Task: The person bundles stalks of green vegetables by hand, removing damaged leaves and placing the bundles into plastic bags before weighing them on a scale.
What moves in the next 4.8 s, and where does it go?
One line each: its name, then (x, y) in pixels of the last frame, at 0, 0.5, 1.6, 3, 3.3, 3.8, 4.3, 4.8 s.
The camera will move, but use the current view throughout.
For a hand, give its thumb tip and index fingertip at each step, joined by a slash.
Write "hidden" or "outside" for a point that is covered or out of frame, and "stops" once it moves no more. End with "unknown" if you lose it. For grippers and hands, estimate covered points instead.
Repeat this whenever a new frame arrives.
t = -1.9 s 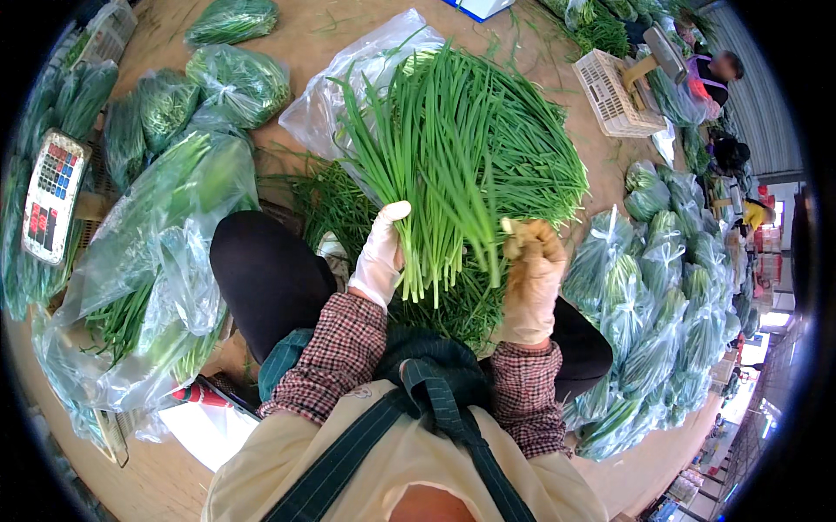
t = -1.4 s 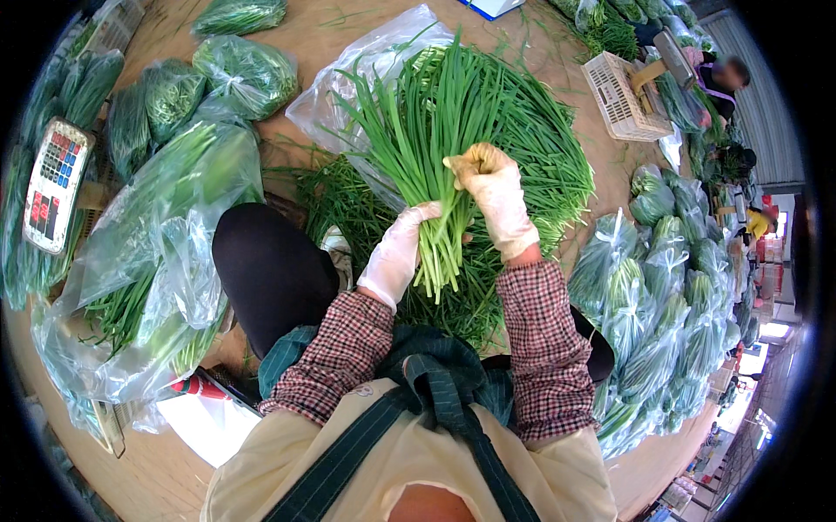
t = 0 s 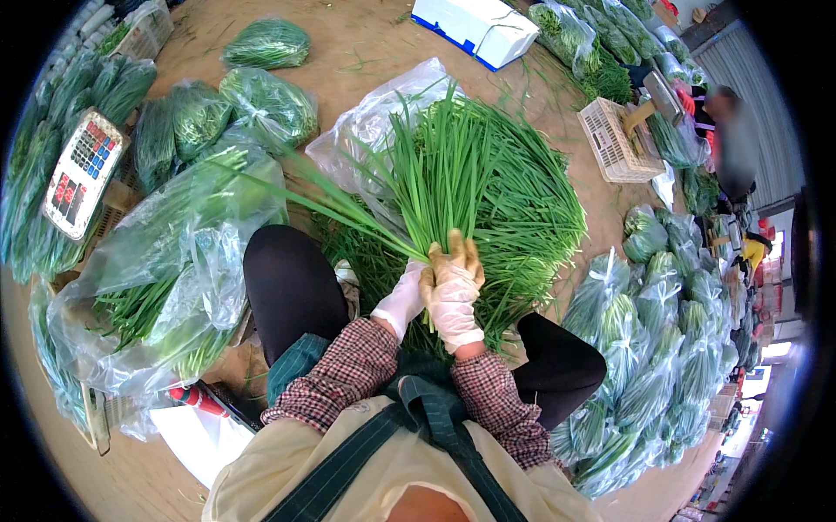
bunch of green chives: (441, 202) (443, 212) (71, 421) hidden (180, 248) hidden hidden hidden
large open clear plastic bag of chives: (176, 274) (176, 274) (192, 240) (170, 279) (169, 277) (179, 265) stops
left hand: (433, 254)/(448, 252) (440, 253)/(452, 250) (98, 285)/(80, 257) (65, 387)/(41, 349) (63, 385)/(47, 343) (445, 337)/(461, 304) (488, 326)/(486, 314) (451, 362)/(468, 348)
right hand: (424, 274)/(435, 245) (475, 296)/(493, 295) (110, 353)/(60, 324) (66, 250)/(74, 230) (253, 168)/(260, 163) (621, 253)/(620, 251) (543, 287)/(553, 267) (514, 302)/(527, 269)

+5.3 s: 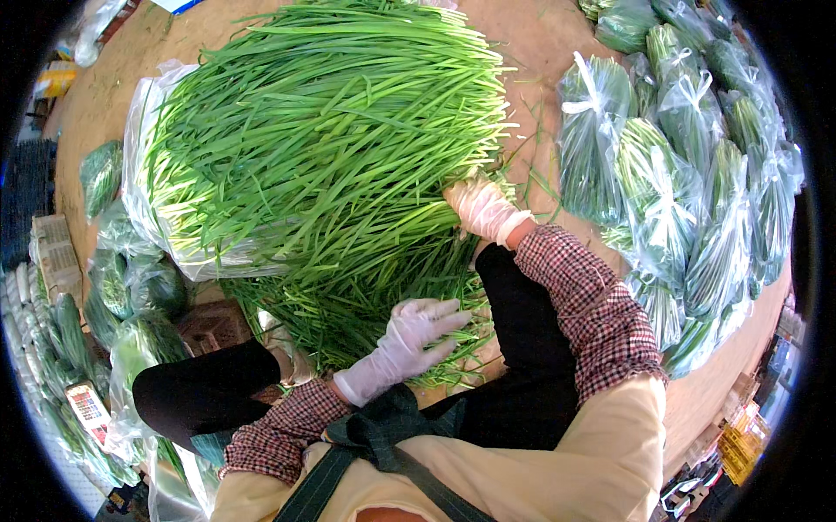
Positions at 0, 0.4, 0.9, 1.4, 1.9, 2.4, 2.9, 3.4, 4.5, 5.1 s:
bunch of green chives: (398, 232) (367, 250) (347, 329) (253, 380) (242, 360) (208, 382) (234, 368) (178, 354) (157, 386) (136, 364)
left hand: (454, 349)/(467, 307) (412, 248)/(418, 240) (348, 324)/(374, 302) (256, 411)/(283, 349) (234, 356)/(254, 329) (190, 382)/(223, 352) (244, 382)/(258, 351) (212, 393)/(210, 334) (180, 435)/(172, 341) (192, 412)/(190, 377)
right hand: (462, 207)/(461, 196) (453, 286)/(453, 272) (459, 245)/(449, 215) (454, 209)/(456, 205) (471, 318)/(476, 314) (494, 300)/(504, 293) (338, 392)/(360, 392) (421, 346)/(422, 348) (296, 463)/(253, 336) (332, 412)/(315, 324)

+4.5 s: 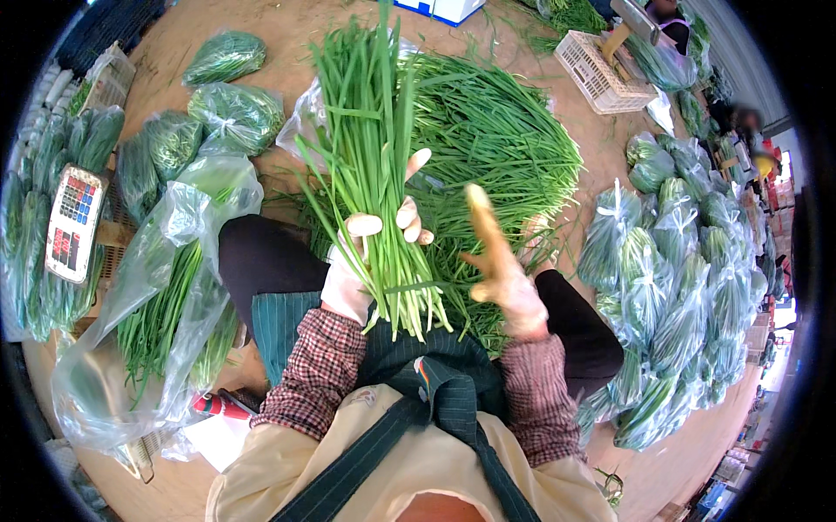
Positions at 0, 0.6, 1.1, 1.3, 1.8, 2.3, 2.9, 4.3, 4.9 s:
bunch of green chives: (372, 176) (373, 146) (422, 158) (393, 156) (424, 154) (406, 172) (464, 180) (405, 176) (403, 170)
left hand: (378, 220)/(413, 163) (412, 209)/(423, 190) (447, 228)/(450, 200) (436, 214)/(441, 194) (466, 228)/(456, 192) (438, 222)/(446, 203) (439, 208)/(415, 197) (373, 189)/(439, 154) (357, 209)/(439, 173)
right hand: (465, 301)/(480, 198) (459, 301)/(484, 229) (457, 215)/(466, 190) (518, 225)/(499, 210) (448, 225)/(475, 156) (575, 195)/(570, 189) (438, 259)/(427, 259) (500, 273)/(506, 247) (476, 179)/(470, 162)

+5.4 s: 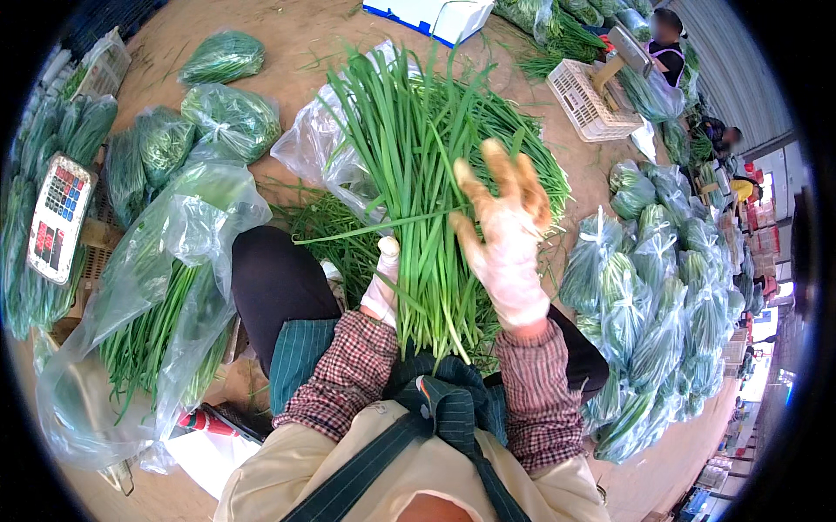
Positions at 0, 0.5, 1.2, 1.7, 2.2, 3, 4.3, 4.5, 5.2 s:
bunch of green chives: (418, 196) (389, 198) (370, 186) (443, 180) (552, 162) (449, 178) (440, 180) (451, 206) (460, 204)
left hand: (389, 238)/(445, 197) (409, 192)/(412, 176) (396, 185)/(393, 174) (432, 204)/(439, 178) (427, 258)/(403, 254) (462, 265)/(478, 240) (464, 244)/(469, 222) (424, 223)/(438, 201) (446, 229)/(458, 216)
right hand: (474, 216)/(483, 170) (584, 297)/(574, 296) (545, 327)/(545, 316) (446, 279)/(448, 248) (554, 237)/(521, 216) (476, 194)/(487, 165) (512, 242)/(529, 218) (470, 274)/(472, 259) (450, 269)/(442, 258)

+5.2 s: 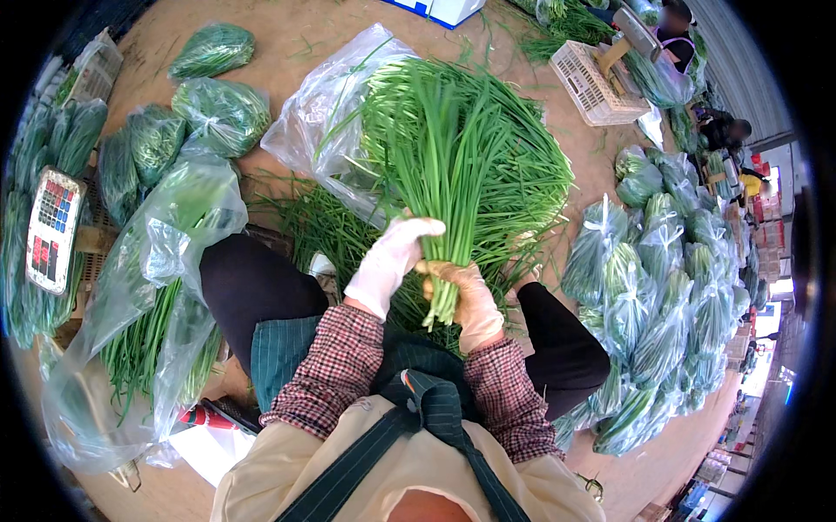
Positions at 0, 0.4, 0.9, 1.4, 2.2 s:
bunch of green chives: (448, 196) (513, 179) (506, 180) (544, 187) (366, 144)
left hand: (432, 223)/(446, 209) (393, 201)/(392, 188) (336, 156)/(340, 163) (458, 314)/(463, 307) (134, 335)/(132, 335)
right hand: (437, 266)/(431, 252) (499, 262)/(474, 234) (508, 269)/(486, 233) (557, 244)/(514, 204) (360, 179)/(339, 167)

